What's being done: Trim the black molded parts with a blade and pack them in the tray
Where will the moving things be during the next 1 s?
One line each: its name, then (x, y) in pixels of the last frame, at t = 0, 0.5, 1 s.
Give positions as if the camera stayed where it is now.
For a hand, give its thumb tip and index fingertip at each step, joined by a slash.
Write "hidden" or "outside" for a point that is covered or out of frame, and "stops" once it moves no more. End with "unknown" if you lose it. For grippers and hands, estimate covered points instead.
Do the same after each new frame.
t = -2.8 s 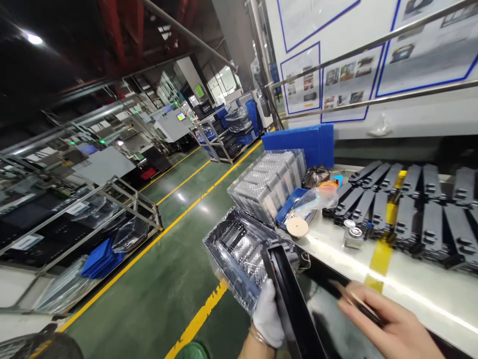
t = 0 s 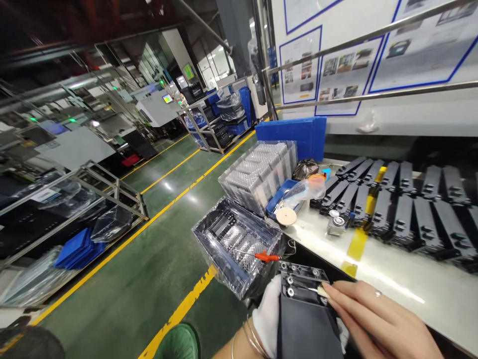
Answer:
long black molded part: (306, 321) (288, 300) hidden
slim trimming blade: (321, 291) (325, 274) (308, 264)
left hand: (285, 264)/(305, 269) (255, 256)/(283, 260) unknown
right hand: (344, 300)/(324, 290) (344, 291)/(327, 278) (325, 277)/(310, 267)

